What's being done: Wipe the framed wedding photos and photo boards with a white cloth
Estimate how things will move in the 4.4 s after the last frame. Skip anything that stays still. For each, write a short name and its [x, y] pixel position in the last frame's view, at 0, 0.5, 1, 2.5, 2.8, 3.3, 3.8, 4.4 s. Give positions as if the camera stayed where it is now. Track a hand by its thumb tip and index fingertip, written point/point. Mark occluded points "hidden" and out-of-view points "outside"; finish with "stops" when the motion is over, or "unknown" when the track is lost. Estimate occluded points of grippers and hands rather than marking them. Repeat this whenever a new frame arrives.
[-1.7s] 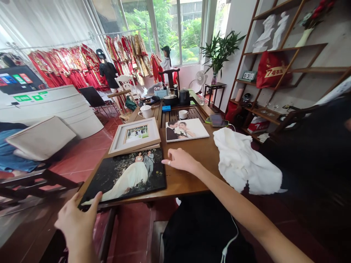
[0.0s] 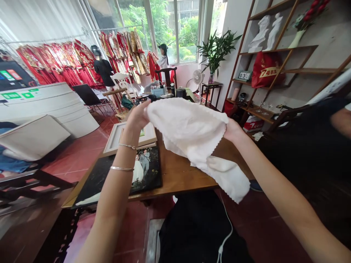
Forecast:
white cloth: [195, 137] [203, 153] [200, 148] [194, 108] [188, 146] [186, 151] [184, 152] [183, 156]
left hand: [152, 101]/[156, 105] [182, 158]/[176, 144] [166, 123]/[158, 118] [145, 84]/[137, 66] [161, 120]/[158, 116] [162, 167]/[160, 160] [148, 149]/[153, 151] [139, 170]/[147, 168]
right hand: [215, 117]/[211, 120] [203, 152]/[199, 148] [218, 126]/[220, 116] [264, 61]/[261, 45] [212, 114]/[211, 109] [219, 164]/[214, 161] [222, 164]/[217, 165] [221, 192]/[213, 187]

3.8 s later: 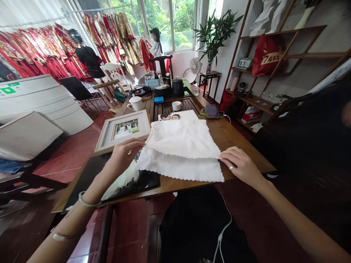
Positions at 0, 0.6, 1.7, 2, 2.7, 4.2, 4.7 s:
white cloth: [182, 148] [181, 152] [197, 105] [202, 138] [200, 153] [217, 168] [204, 154]
left hand: [143, 146]/[149, 147] [135, 169]/[143, 165] [139, 88]/[138, 86] [142, 142]/[139, 140] [177, 158]/[180, 151] [201, 165]/[195, 153] [194, 138]/[194, 140]
right hand: [223, 159]/[218, 160] [222, 188]/[214, 183] [267, 69]/[273, 70] [277, 134]/[277, 122] [218, 140]/[214, 133] [233, 162]/[237, 135] [210, 147]/[211, 142]

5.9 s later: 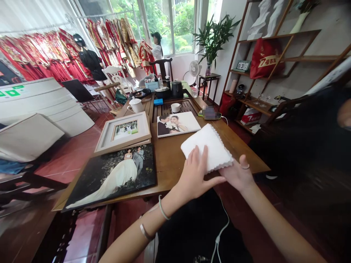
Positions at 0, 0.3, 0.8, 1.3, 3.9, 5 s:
white cloth: [208, 148] [216, 143] [229, 146] [229, 146] hidden [206, 144]
white wedding portrait board: [178, 124] [178, 124] [178, 124] hidden [198, 150] [194, 149]
left hand: [218, 175]/[208, 148] [223, 179]/[220, 149] [169, 130]/[163, 126] unknown
right hand: [240, 150]/[215, 147] [212, 154]/[217, 142] [232, 139]/[240, 132] [206, 125]/[207, 121] unknown

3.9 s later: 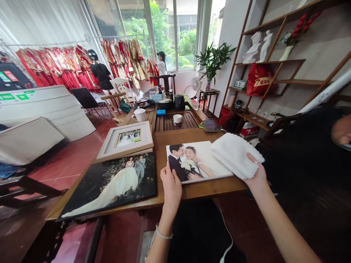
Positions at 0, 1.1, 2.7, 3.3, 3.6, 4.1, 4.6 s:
white cloth: hidden [207, 156] [191, 173] [180, 146] [186, 167] [209, 148] [207, 156]
left hand: [172, 170]/[171, 162] [170, 167]/[168, 158] [167, 164]/[169, 159] [158, 162]/[166, 158] [159, 162]/[167, 158] [178, 168]/[175, 159] [174, 164]/[174, 155]

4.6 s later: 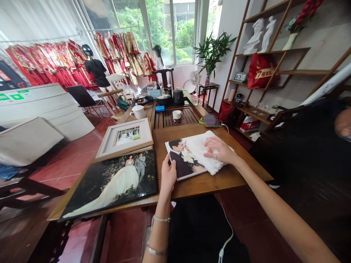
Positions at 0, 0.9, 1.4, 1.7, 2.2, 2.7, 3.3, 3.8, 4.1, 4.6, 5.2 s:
white cloth: [208, 152] [203, 156] [205, 165] [207, 145] [208, 166] [204, 141] [215, 157] [200, 153] [212, 166] [196, 146] [203, 147]
white wedding portrait board: [195, 156] [195, 160] [196, 160] [199, 162] [196, 161] [199, 161] stops
left hand: [175, 161]/[174, 152] [166, 162]/[167, 156] [170, 165]/[169, 155] [173, 166]/[173, 152] [173, 165]/[175, 153] [173, 162]/[175, 153] [173, 161]/[174, 152] stops
right hand: [203, 155]/[212, 156] [200, 169]/[190, 154] [208, 173]/[195, 159] [197, 157]/[194, 140] [217, 181]/[197, 168] [203, 150]/[194, 139] [218, 168]/[204, 156] [202, 167]/[187, 155] [224, 179]/[203, 167] [201, 159]/[188, 149] [207, 158]/[197, 152]

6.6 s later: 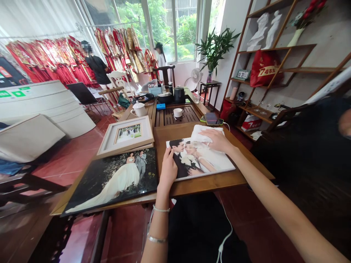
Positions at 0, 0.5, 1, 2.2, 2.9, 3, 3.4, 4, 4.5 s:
white cloth: [207, 136] [217, 164] [192, 141] [191, 167] [182, 139] [180, 140] [198, 155] [210, 140] [210, 151]
left hand: [173, 160]/[176, 148] [172, 159]/[176, 148] [171, 158]/[175, 149] [172, 151]/[170, 144] [171, 161]/[176, 148] [171, 162]/[177, 148] [171, 161]/[175, 148] stops
right hand: [205, 142]/[198, 134] [230, 177]/[209, 166] [195, 151]/[182, 143] [201, 181]/[181, 170] [187, 148]/[174, 141] [185, 149]/[172, 143] [214, 167]/[193, 161] [204, 152]/[198, 139] [220, 157]/[208, 150]

